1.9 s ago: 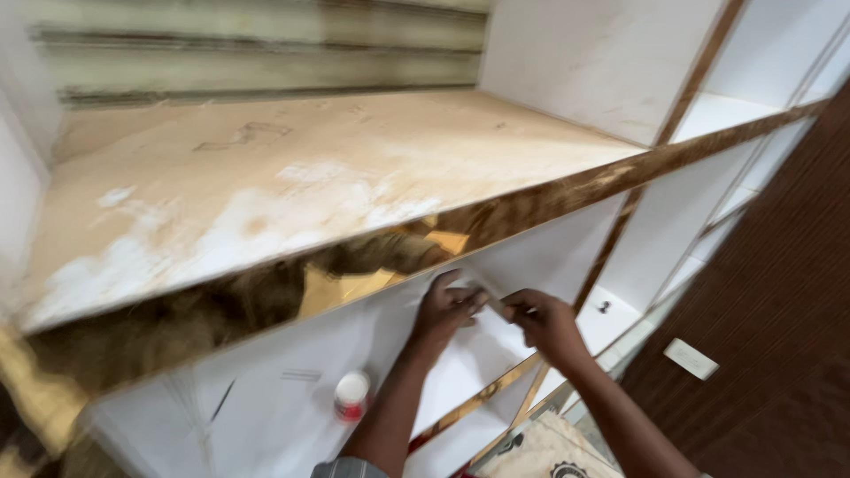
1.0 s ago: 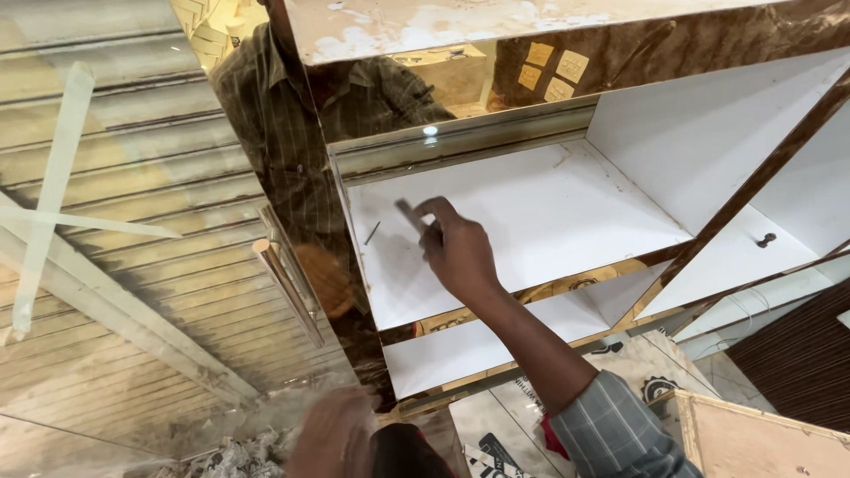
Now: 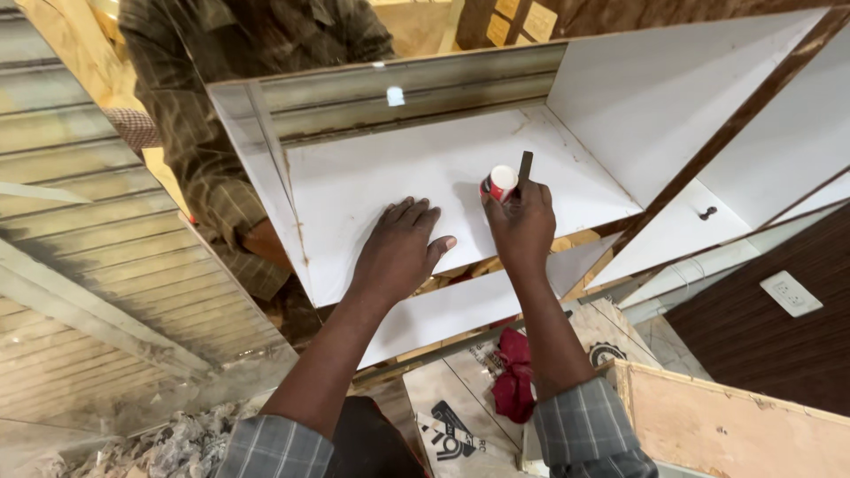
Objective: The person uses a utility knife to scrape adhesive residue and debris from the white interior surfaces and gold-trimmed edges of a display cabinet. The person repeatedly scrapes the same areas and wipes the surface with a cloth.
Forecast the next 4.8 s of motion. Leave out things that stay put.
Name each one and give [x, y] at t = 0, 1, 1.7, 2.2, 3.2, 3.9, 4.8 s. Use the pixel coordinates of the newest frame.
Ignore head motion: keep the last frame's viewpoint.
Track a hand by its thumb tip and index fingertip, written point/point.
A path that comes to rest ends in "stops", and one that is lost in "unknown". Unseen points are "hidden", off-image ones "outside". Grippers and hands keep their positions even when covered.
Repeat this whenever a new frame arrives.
flat metal utility blade: [525, 170] [500, 153] [305, 144] [303, 144] hidden hidden hidden
red and white paper cup: [499, 185] [485, 200] stops
thin dark metal nail: hidden [391, 207] [403, 215] [411, 219] stops
left hand: [452, 240]/[435, 210] [428, 262]/[409, 221] [410, 288]/[400, 246] [416, 296]/[404, 259] [420, 305]/[414, 264] [415, 296]/[412, 261] [403, 337]/[404, 293]
right hand: [488, 198]/[511, 187] [515, 182]/[511, 172] [303, 144]/[318, 145] [303, 142]/[315, 138] [304, 149]/[304, 104] [305, 157]/[309, 172] [319, 190]/[329, 207]

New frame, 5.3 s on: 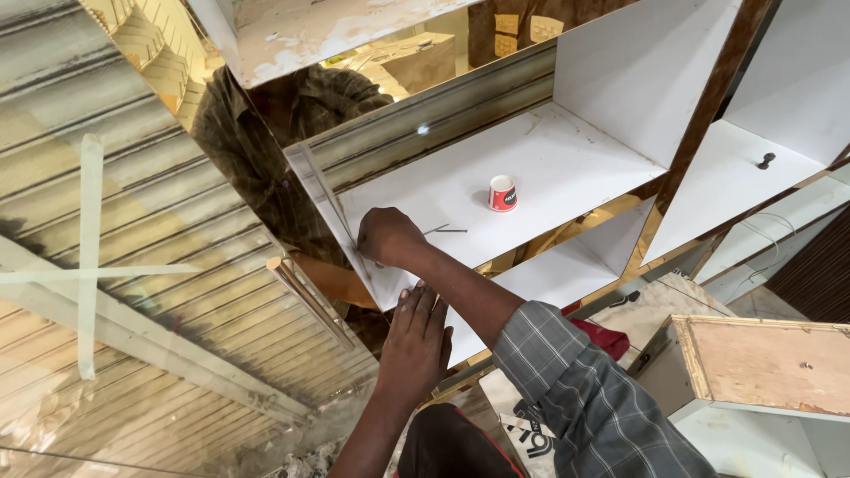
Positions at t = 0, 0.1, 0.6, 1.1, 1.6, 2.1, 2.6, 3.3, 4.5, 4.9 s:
flat metal utility blade: hidden hidden hidden [403, 268] [361, 212] [347, 208] [346, 209] [352, 210] [353, 211] [356, 216]
left hand: [449, 329]/[441, 296] [446, 334]/[441, 305] [443, 358]/[441, 329] [415, 346]/[416, 334] [412, 294]/[398, 261] [414, 273]/[385, 257] [405, 267]/[376, 255] stops
right hand: [369, 248]/[375, 260] [370, 253]/[369, 259] [382, 279]/[375, 278] [419, 270]/[412, 263] [372, 218]/[369, 209] [358, 208]/[361, 216] [356, 207]/[360, 214] [363, 211]/[358, 210] [366, 211]/[361, 212] [371, 213]/[363, 213]

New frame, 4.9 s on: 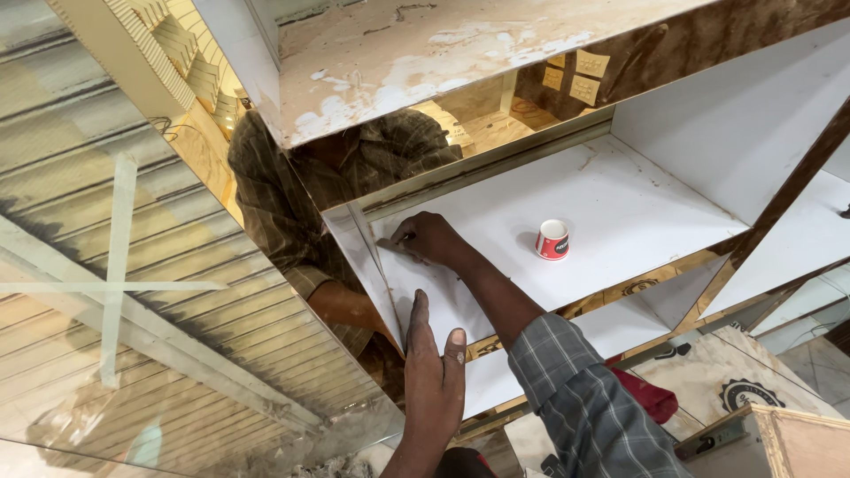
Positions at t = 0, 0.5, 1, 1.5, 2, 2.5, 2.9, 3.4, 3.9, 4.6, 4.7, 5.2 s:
flat metal utility blade: [390, 246] [394, 260] [420, 269] [460, 272] hidden hidden hidden hidden hidden hidden hidden hidden
left hand: [457, 328]/[419, 297] [457, 329]/[417, 297] [473, 337]/[433, 296] [472, 298]/[439, 264] [477, 303]/[439, 267] [481, 300]/[443, 268] [488, 315]/[438, 270] [493, 313]/[441, 269] [489, 318]/[438, 272] [479, 313]/[442, 269] stops
right hand: [407, 244]/[398, 243] [413, 259]/[401, 257] [441, 266]/[430, 261] [455, 266]/[451, 262] [375, 226]/[386, 221] [385, 213]/[381, 187] [379, 225]/[371, 176] [367, 213]/[368, 177] [374, 217]/[371, 181] [382, 232]/[367, 193] [383, 239]/[365, 194] [376, 232]/[376, 193]

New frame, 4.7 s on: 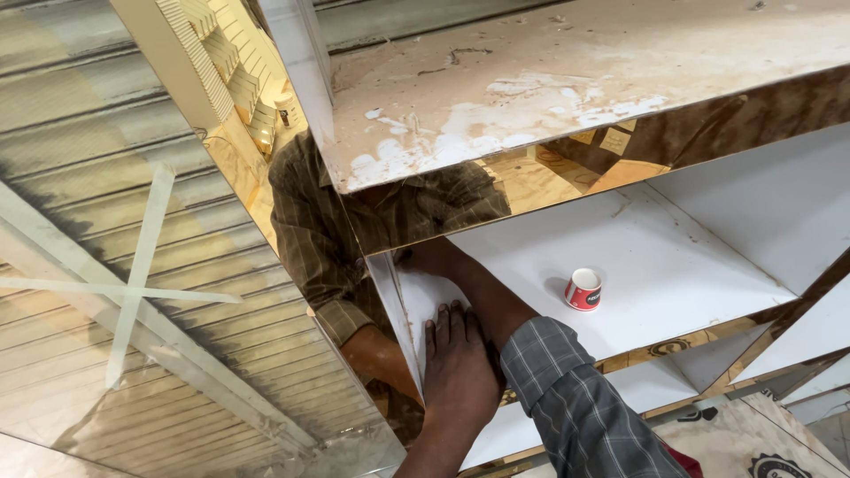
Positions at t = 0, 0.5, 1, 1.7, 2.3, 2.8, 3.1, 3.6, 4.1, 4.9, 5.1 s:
left hand: [499, 355]/[464, 306] [499, 361]/[461, 309] [497, 361]/[461, 311] [497, 361]/[460, 310] [489, 358]/[459, 310] [490, 346]/[462, 311] [491, 340]/[463, 310] [492, 344]/[469, 317] [513, 360]/[490, 338] [486, 346]/[475, 319] [472, 328]/[457, 306]
right hand: [401, 263]/[387, 216] [395, 256]/[398, 215] [404, 268]/[402, 261] [402, 264]/[399, 263] [403, 261]/[398, 261] [404, 276]/[398, 273] [421, 268]/[419, 266] [402, 295]/[400, 288] [433, 343]/[428, 333] [486, 304]/[484, 296] [436, 266]/[433, 260]

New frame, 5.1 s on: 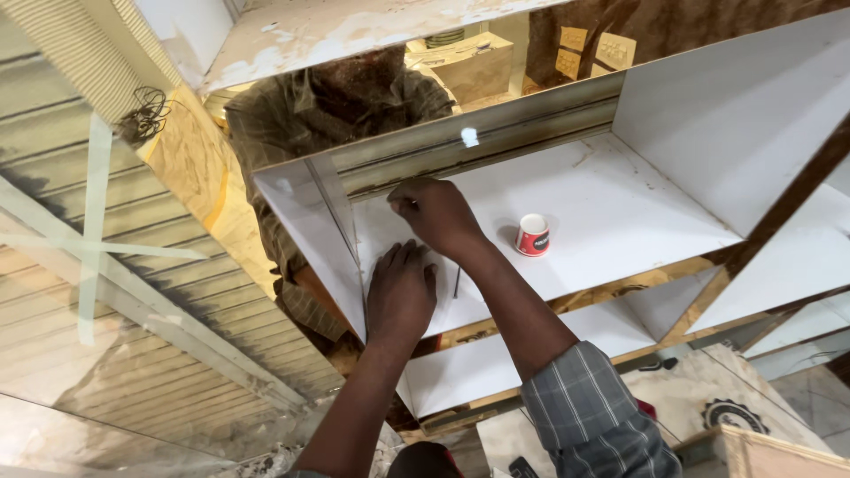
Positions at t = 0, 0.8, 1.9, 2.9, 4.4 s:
left hand: [429, 267]/[418, 247] [433, 262]/[394, 215] [400, 253]/[378, 221] stops
right hand: [392, 204]/[391, 199] [349, 133]/[347, 119] [361, 130]/[359, 115] [365, 130]/[362, 113] [359, 133]/[354, 113]

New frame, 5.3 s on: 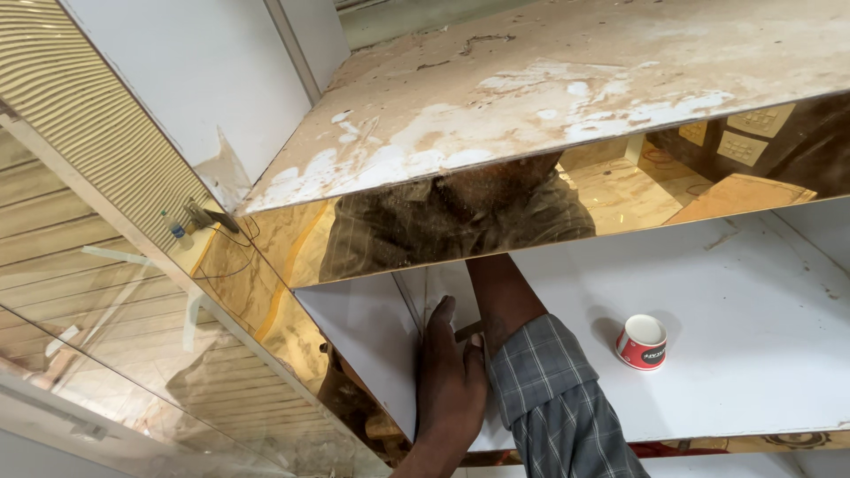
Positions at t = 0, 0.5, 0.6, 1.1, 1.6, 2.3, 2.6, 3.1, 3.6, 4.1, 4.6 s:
left hand: [473, 340]/[448, 301] [475, 337]/[449, 298] [474, 335]/[449, 296] [466, 343]/[451, 299] [464, 341]/[442, 300] [450, 335]/[430, 302] [437, 329]/[427, 299] [426, 316]/[454, 303] [466, 333]/[464, 323] [477, 344]/[476, 346] [431, 260]/[424, 250]
right hand: [441, 177]/[439, 155] [437, 181]/[433, 158] [435, 180]/[431, 157] [412, 186]/[405, 163] [424, 194]/[417, 171] [425, 217]/[411, 199] [426, 256]/[424, 263] [471, 399]/[461, 383] [395, 263]/[401, 253] [410, 273]/[407, 272] [430, 260]/[423, 240]

